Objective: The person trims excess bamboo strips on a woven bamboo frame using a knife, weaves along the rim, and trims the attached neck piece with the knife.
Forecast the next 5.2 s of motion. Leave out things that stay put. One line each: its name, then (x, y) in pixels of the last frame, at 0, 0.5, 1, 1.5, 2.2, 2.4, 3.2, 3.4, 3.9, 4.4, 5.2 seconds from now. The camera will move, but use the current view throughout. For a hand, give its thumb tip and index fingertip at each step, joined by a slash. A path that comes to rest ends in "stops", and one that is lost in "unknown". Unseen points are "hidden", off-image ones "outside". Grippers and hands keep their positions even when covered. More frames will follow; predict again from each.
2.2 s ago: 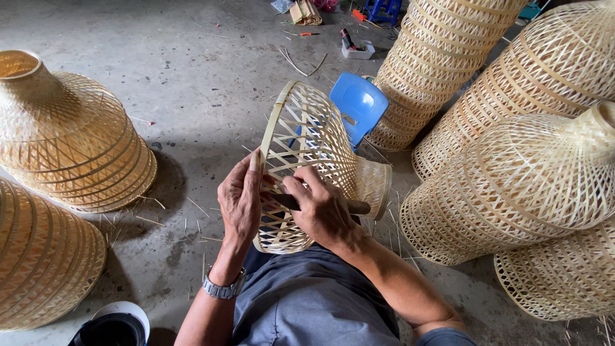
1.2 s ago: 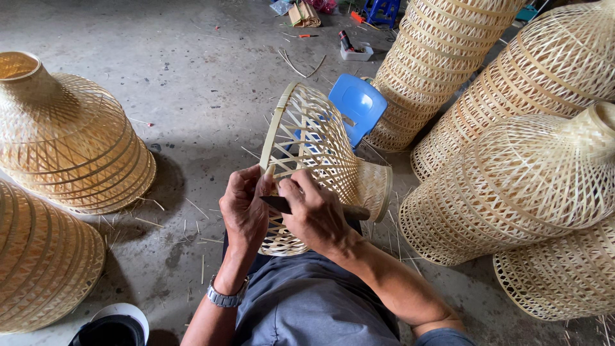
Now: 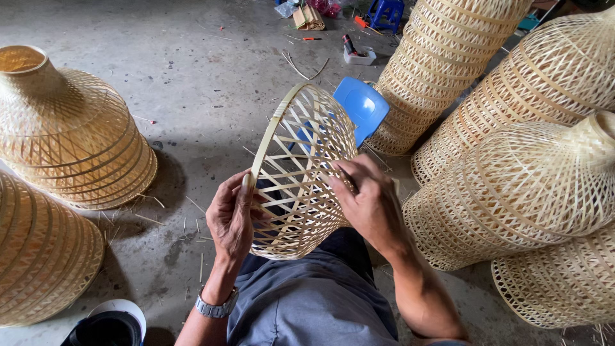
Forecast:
woven bamboo lampshade frame: (307, 173) (316, 178) (333, 179) (332, 177) (322, 183) (323, 183) (318, 139) (323, 132) (329, 149) (332, 148) (339, 138)
knife with wooden handle: (365, 192) (420, 208) (346, 222) (340, 212) (378, 200) (378, 210) (402, 223) (419, 206) (436, 194) (445, 198) (440, 198)
left hand: (247, 187)/(251, 172) (243, 191)/(248, 183) (275, 194)/(276, 183) (274, 197)/(278, 185) (255, 204)/(259, 191) (254, 208)/(258, 196) (241, 210)/(235, 189) (247, 196)/(249, 173) (259, 192)/(261, 177) (259, 195)/(259, 177) (251, 193)/(263, 176)
right hand: (330, 179)/(335, 169) (391, 196)/(411, 182) (309, 206)/(302, 193) (303, 196)/(297, 180) (349, 187)/(362, 169) (347, 196)/(359, 179) (389, 189)/(401, 207) (401, 174)/(406, 190) (408, 163)/(410, 171) (415, 166)/(418, 171) (420, 164)/(421, 163)

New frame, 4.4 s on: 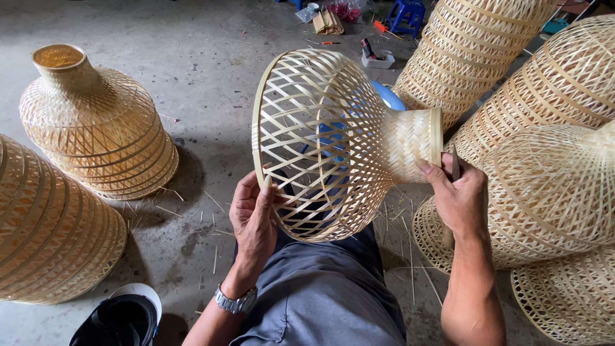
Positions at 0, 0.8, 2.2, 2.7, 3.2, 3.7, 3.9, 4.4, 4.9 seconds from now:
woven bamboo lampshade frame: (338, 144) (346, 135) (323, 166) stops
knife with wooden handle: (452, 197) (446, 197) (434, 220) (379, 230) (368, 228) (368, 228) (365, 229) (361, 231) (361, 234)
right hand: (421, 164)/(425, 170) (426, 163)/(428, 162) (421, 193)/(433, 167) (306, 212)/(307, 171) (320, 210)/(295, 184) (311, 210)/(291, 177) (313, 208)/(290, 181) (316, 211)/(292, 186) (316, 214)/(293, 188)

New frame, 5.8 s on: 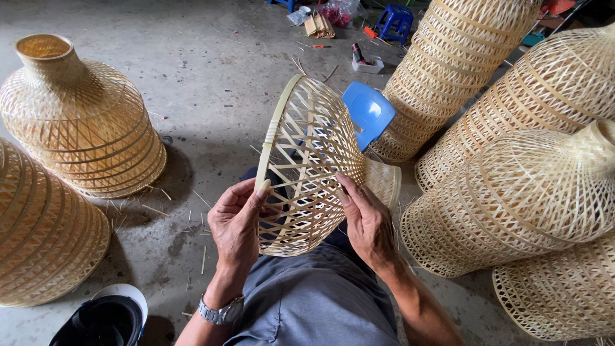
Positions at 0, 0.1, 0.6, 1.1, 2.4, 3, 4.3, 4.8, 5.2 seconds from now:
woven bamboo lampshade frame: (317, 169) (319, 169) (313, 171) (319, 170) (299, 185) (300, 174) (314, 151) (308, 148) (308, 160)
knife with wooden handle: (370, 229) (371, 229) (396, 209) (397, 184) (404, 165) (378, 201) (361, 207) (375, 203) (390, 215)
left hand: (261, 191)/(263, 181) (261, 191)/(263, 180) (270, 146)/(274, 140) (291, 126)/(295, 121) (301, 137)/(303, 131) (274, 121)/(280, 114) (266, 130)/(267, 123) (262, 127)/(263, 118) (268, 87)/(277, 80)
right hand: (340, 199)/(340, 174) (342, 196)/(342, 172) (342, 208)/(347, 158) (335, 195)/(325, 139) (347, 145)/(330, 131) (348, 191)/(357, 155) (331, 176)/(335, 148) (349, 178)/(344, 160) (336, 207)/(325, 179)

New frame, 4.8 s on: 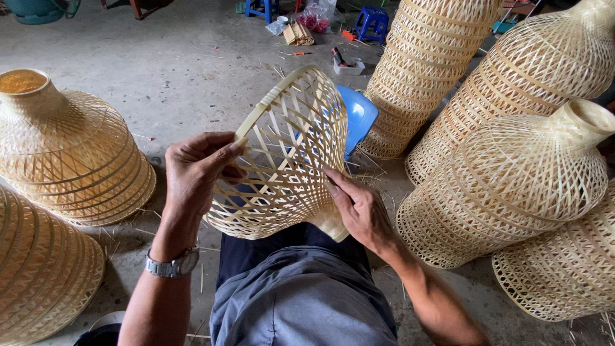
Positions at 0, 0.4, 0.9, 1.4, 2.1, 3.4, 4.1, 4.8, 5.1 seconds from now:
woven bamboo lampshade frame: (286, 161) (286, 175) (287, 181) (289, 182) (290, 184) (292, 190) (283, 130) (312, 142) (308, 157)
knife with wooden handle: (360, 209) (375, 221) (373, 206) (381, 197) (390, 183) (398, 180) (403, 204) (403, 197) (399, 196)
left hand: (236, 147)/(238, 137) (238, 106)/(247, 99) (263, 111)/(271, 102) (268, 111)/(274, 104) (269, 116)/(276, 108) (274, 124)/(282, 115) (204, 91)/(207, 82) (219, 167)/(236, 143) (243, 198)/(281, 181)
right hand: (332, 186)/(325, 169) (320, 218)/(306, 192) (320, 207)/(312, 160) (325, 199)/(304, 180) (335, 187)/(305, 180) (341, 184)/(312, 174) (382, 180)/(388, 194) (378, 163)/(385, 183) (378, 156)/(383, 174)

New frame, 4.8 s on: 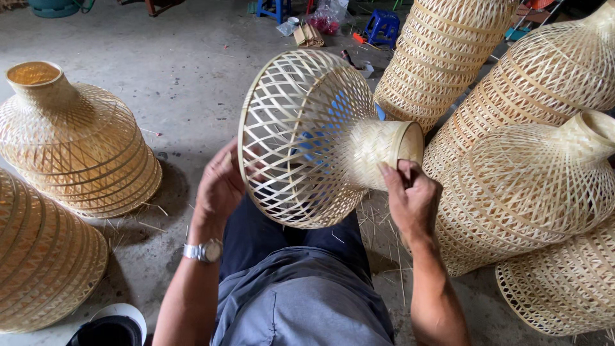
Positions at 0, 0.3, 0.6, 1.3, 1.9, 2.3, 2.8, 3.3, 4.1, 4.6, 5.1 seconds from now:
woven bamboo lampshade frame: (322, 142) (317, 157) (314, 159) (289, 162) (280, 162) (270, 146) (272, 129) (276, 128) (272, 139) (268, 147) (265, 143)
knife with wooden handle: (410, 202) (406, 201) (405, 197) (379, 154) (356, 120) (368, 130) (369, 127) (361, 122) (357, 142) stops
left hand: (228, 163)/(246, 139) (250, 195)/(288, 180) (252, 185)/(290, 176) (233, 174)/(266, 159) (218, 176)/(239, 177) (197, 177)/(245, 159) (219, 168)/(260, 149) (227, 161)/(260, 147) (213, 147)/(247, 142) (219, 157)/(247, 148) (215, 149)/(242, 140)
right hand: (387, 166)/(393, 186) (387, 159)/(391, 178) (386, 154)/(389, 172) (347, 124)/(360, 135) (324, 106)/(341, 116) (328, 105)/(339, 110) (338, 109)/(346, 106) (335, 109)/(340, 107) (336, 132)/(339, 131) (331, 139)/(335, 136) (331, 136)/(335, 134)

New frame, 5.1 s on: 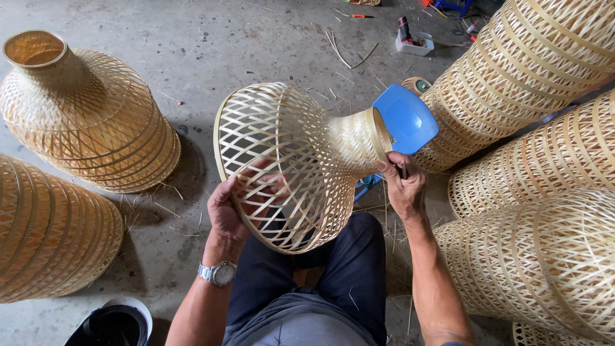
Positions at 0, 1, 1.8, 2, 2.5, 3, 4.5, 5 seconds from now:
woven bamboo lampshade frame: (295, 165) (294, 170) (308, 183) (306, 175) (304, 173) (304, 181) (304, 215) (299, 215)
knife with wooden handle: (406, 180) (401, 170) (413, 179) (419, 187) (416, 193) (411, 197) (404, 217) (402, 214)
left hand: (231, 177)/(267, 159) (232, 182)/(271, 165) (237, 205)/(279, 190) (215, 201)/(258, 184) (224, 185)/(272, 167) (229, 193)/(272, 177) (236, 203)/(278, 196) (233, 221)/(277, 210)
right hand: (380, 164)/(384, 159) (374, 151)/(378, 145) (373, 176)/(381, 169) (378, 178)/(402, 182) (379, 189)/(383, 182) (378, 190)/(384, 188) (375, 215)/(378, 209) (369, 205)/(378, 206)

